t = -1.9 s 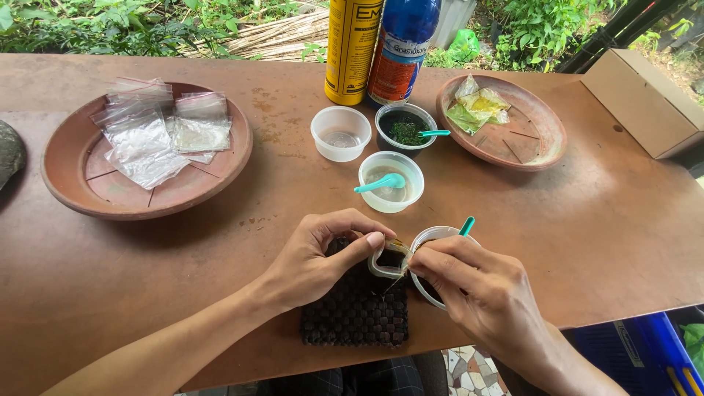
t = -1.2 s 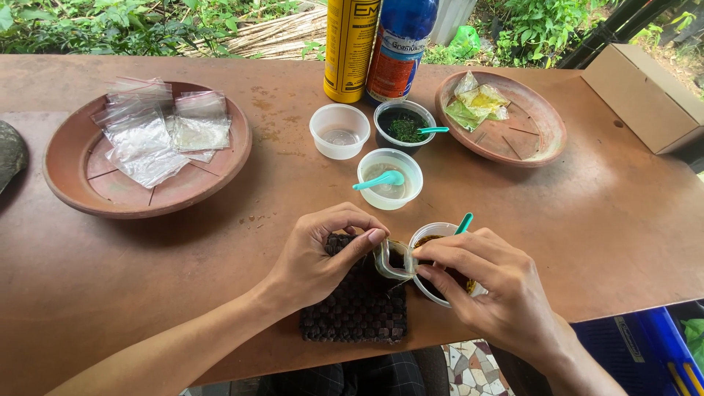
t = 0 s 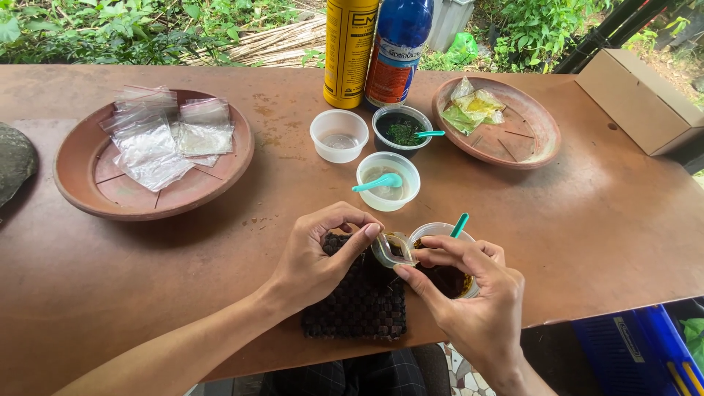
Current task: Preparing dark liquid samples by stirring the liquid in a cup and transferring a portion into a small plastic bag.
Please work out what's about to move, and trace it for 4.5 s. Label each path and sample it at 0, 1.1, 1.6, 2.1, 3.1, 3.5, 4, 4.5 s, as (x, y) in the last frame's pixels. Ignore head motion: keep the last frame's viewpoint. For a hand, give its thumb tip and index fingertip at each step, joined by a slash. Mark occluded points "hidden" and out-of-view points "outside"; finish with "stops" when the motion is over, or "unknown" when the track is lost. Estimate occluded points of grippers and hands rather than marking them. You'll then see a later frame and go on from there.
small plastic bag of dark liquid: (387, 259) (387, 261) (389, 262) (388, 264) (376, 277) (373, 274) stops
left hand: (378, 228)/(381, 230) (377, 230)/(381, 231) (379, 239)/(379, 237) (377, 243)/(378, 239) (358, 271)/(357, 266) (356, 270)/(354, 265) stops
right hand: (399, 270)/(421, 246) (410, 265)/(420, 248) (410, 262)/(420, 245) (409, 261)/(418, 242) (398, 268)/(403, 249) (396, 268)/(401, 249) (397, 266)/(396, 250) (395, 266)/(391, 249)

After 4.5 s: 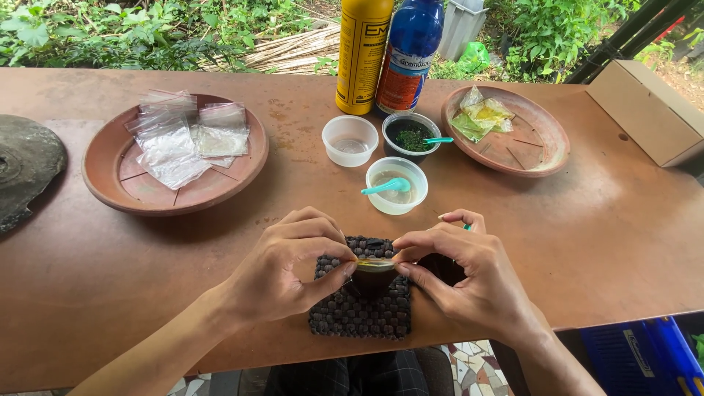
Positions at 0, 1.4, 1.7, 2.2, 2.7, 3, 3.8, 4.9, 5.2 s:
left hand: (357, 267)/(355, 263) (359, 271)/(356, 269) (358, 274)/(356, 269) (358, 274)/(355, 270) (357, 271)/(354, 269) (360, 273)/(357, 270) (361, 275)/(360, 271) (372, 279)/(369, 275) (374, 280)/(368, 277)
right hand: (398, 267)/(394, 250) (391, 268)/(392, 257) (394, 271)/(399, 256) (401, 271)/(402, 262) (400, 271)/(401, 249) (394, 275)/(395, 250) (389, 272)/(388, 253) (384, 274)/(383, 250) (382, 277)/(379, 249)

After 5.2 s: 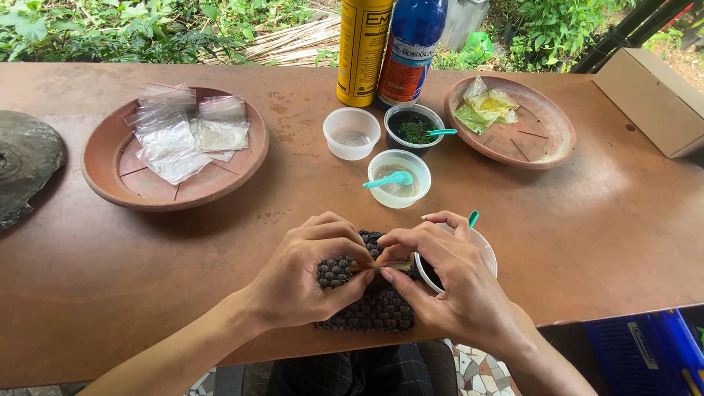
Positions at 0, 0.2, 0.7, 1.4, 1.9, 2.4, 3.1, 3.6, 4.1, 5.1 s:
left hand: (376, 275)/(371, 271) (375, 275)/(369, 271) (373, 273)/(368, 270) (372, 273)/(370, 270) (372, 274)/(369, 270) (372, 274)/(369, 270) (372, 276)/(369, 271) (353, 268)/(349, 258) (331, 250)/(343, 237) (324, 283)/(308, 271)
right hand: (384, 271)/(381, 243) (382, 272)/(380, 244) (379, 271)/(378, 243) (397, 269)/(396, 250) (404, 270)/(404, 245) (403, 271)/(403, 248) (407, 270)/(411, 252) (409, 267)/(413, 250) (409, 266)/(412, 245) (408, 265)/(411, 240)

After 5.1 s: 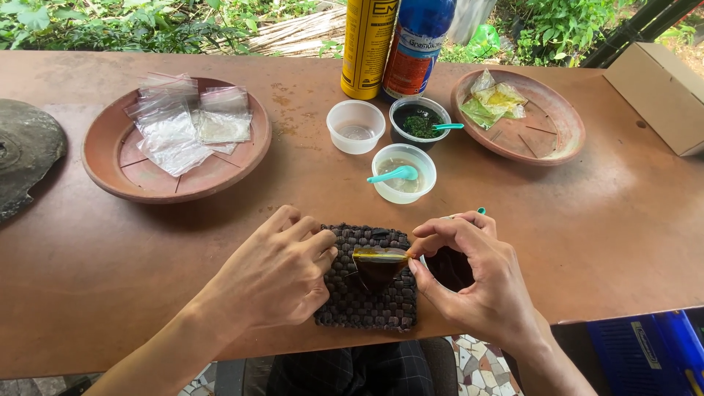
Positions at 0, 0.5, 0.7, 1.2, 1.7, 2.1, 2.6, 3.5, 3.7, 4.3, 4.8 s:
small plastic bag of dark liquid: (378, 268) (376, 269) (375, 270) (378, 271) (378, 270) (373, 268) (374, 267) (370, 269) (366, 269) (361, 267) (430, 218)
left hand: (326, 279)/(309, 267) (331, 264)/(325, 251) (344, 260)/(345, 219) (351, 265)/(352, 206) (352, 264)/(347, 198) (349, 258)/(338, 194) (351, 258)/(342, 197) (347, 258)/(337, 192) (347, 259)/(339, 193) (331, 233)/(323, 181) (349, 261)/(352, 237)
right hand: (412, 263)/(416, 237) (411, 263)/(414, 238) (408, 262)/(415, 238) (410, 264)/(415, 238) (407, 263)/(412, 236) (408, 260)/(418, 239) (406, 259)/(416, 229) (395, 261)/(405, 221) (388, 259)/(396, 220) (380, 250)/(387, 218) (433, 195)/(467, 158)

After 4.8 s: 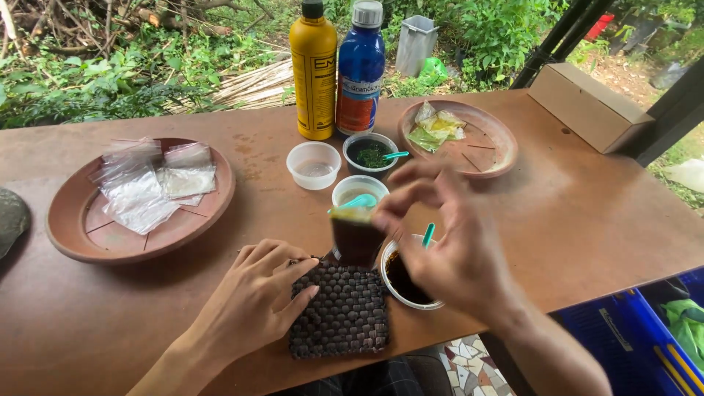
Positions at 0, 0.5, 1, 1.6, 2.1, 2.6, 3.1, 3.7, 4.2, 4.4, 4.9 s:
small plastic bag of dark liquid: (356, 236) (463, 111) (476, 113) (494, 120) (491, 121) stops
plastic cup of dark brown liquid with teal spoon: (412, 275) (412, 275) (412, 275) (412, 275) (412, 275) (412, 275) (412, 275) (425, 259) (433, 217) (430, 204) (420, 187)
left hand: (317, 290)/(318, 267) (317, 298)/(303, 304) (316, 300)/(304, 295) (317, 298)/(309, 294) (318, 298)/(309, 294) (313, 283)/(312, 278) (328, 299)/(319, 273) (325, 300)/(319, 275) (340, 339)/(338, 294) (342, 357)/(341, 300) (344, 355)/(342, 297)
right hand: (374, 217)/(397, 182) (480, 92)/(503, 64) (496, 102)/(507, 78) (516, 114)/(539, 99) (518, 101)/(539, 101) (489, 98)/(504, 75) (422, 335)/(439, 208) (416, 293)/(447, 196) (419, 239)/(459, 161) (417, 227)/(457, 154) (405, 208)/(451, 142)

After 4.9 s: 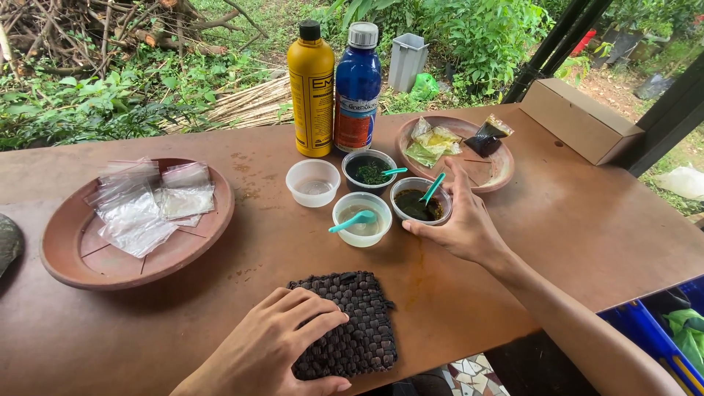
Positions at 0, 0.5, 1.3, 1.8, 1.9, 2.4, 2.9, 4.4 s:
plastic cup of dark green herb liquid with teal spoon: (368, 172) (368, 172) (368, 172) (363, 171) (364, 170) (369, 166) (384, 148) (526, 222)
dark woven square mat: (342, 324) (343, 322) (343, 323) (343, 323) (343, 323) (343, 323) (341, 323) (421, 275)
left hand: (349, 383)/(345, 321) (352, 380)/(347, 318) (352, 382)/(346, 316) (352, 382)/(346, 315) (352, 382)/(346, 315) (352, 381)/(345, 317) (352, 381)/(345, 316) (437, 314)/(439, 272)
right hand: (406, 226)/(449, 159) (401, 223)/(443, 159) (348, 183)/(357, 135) (346, 185)/(361, 139) (347, 183)/(364, 136) (353, 175)/(378, 123) (367, 158)/(397, 94) (512, 248)/(510, 135)

